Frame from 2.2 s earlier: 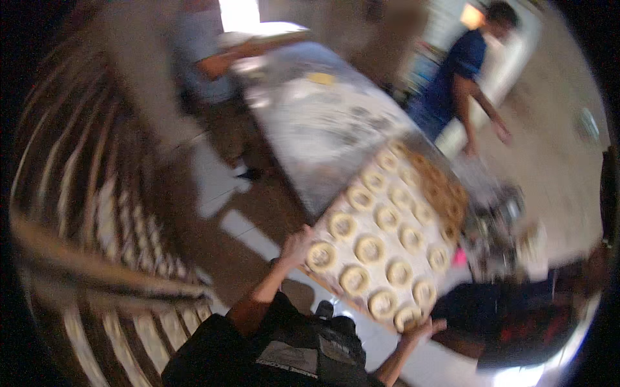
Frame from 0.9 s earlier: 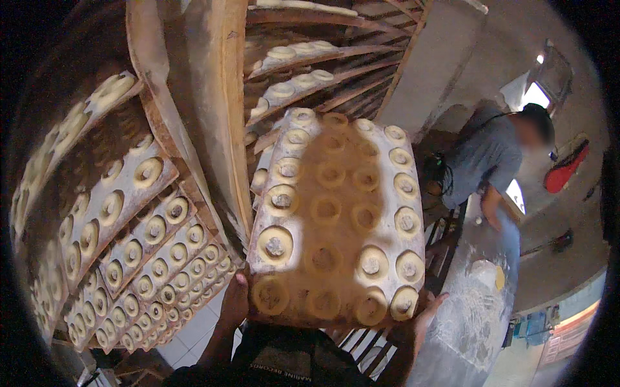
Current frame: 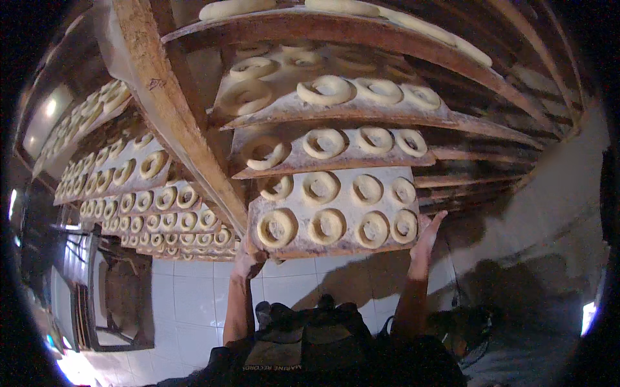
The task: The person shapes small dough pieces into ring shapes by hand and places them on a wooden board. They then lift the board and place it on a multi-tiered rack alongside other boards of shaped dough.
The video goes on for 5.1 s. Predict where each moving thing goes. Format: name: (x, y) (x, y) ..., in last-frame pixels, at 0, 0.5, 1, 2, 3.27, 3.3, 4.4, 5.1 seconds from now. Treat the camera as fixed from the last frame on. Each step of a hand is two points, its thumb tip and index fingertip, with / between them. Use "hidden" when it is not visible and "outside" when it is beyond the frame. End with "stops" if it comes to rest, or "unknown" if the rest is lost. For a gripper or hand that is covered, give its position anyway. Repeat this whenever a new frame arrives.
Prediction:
wooden board of dough rings: (332, 198) (327, 200) (325, 188) (300, 56) stops
wooden board of dough balls: hidden hidden (344, 215) (322, 211) (343, 356) (337, 362) (336, 290) (401, 201)
left hand: (268, 256)/(261, 226) (258, 227)/(255, 212) (251, 204)/(256, 206) (274, 244)/(279, 239) (278, 277)/(282, 274) (277, 276)/(281, 273) (388, 264)/(389, 267) (259, 121)/(264, 123)
right hand: (445, 215)/(419, 213) (441, 184)/(423, 184) (425, 184)/(423, 181) (367, 230)/(365, 223) outside outside (316, 337)/(326, 334) (359, 117)/(360, 117)

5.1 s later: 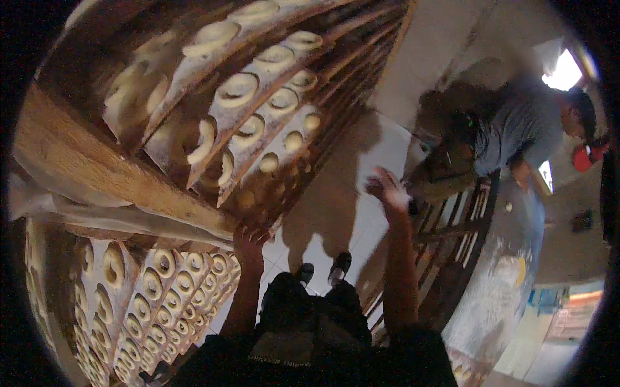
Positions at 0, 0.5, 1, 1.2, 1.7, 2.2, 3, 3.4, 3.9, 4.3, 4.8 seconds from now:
wooden board of dough balls: (283, 155) (283, 168) (402, 202) (425, 210) (457, 253) (440, 259) (425, 260) stops
empty brown wooden board: hidden hidden hidden hidden hidden hidden hidden hidden (356, 154) (303, 132) (231, 173)
left hand: (241, 233)/(246, 223) (229, 233)/(239, 229) (304, 233)/(297, 232) (306, 212)/(302, 210) (410, 156)/(405, 159) (433, 187)/(423, 187) (358, 137)/(361, 136) (376, 168)/(384, 168) (389, 117)/(388, 117) (331, 87)/(334, 92) (295, 101)/(303, 114)
right hand: (381, 180)/(378, 174) (351, 152)/(346, 153) (434, 305)/(435, 301) (417, 330)/(410, 331) (368, 332)/(369, 323) (348, 332)/(349, 323) (311, 234)/(311, 240) (359, 231)/(352, 234) (340, 194)/(335, 195) (232, 139)/(230, 145) (187, 143)/(193, 148)

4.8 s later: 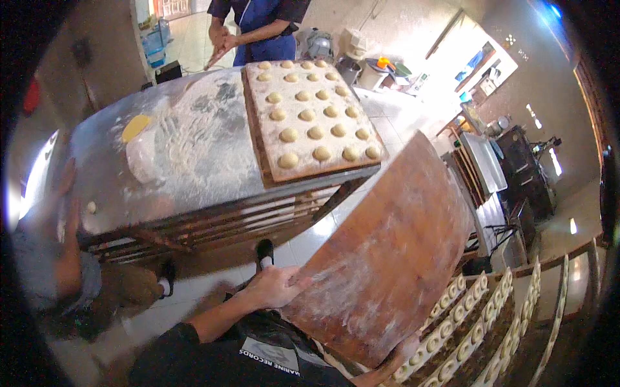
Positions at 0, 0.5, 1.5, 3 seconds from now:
empty brown wooden board: (387, 256) (310, 112) (307, 106) (302, 268)
left hand: (309, 281)/(300, 274) (269, 158)/(262, 172) (301, 126)/(293, 110) (227, 268)/(223, 267)
right hand: (398, 326)/(391, 325) (388, 136)/(389, 148) (330, 115)/(334, 100) (340, 330)/(341, 335)

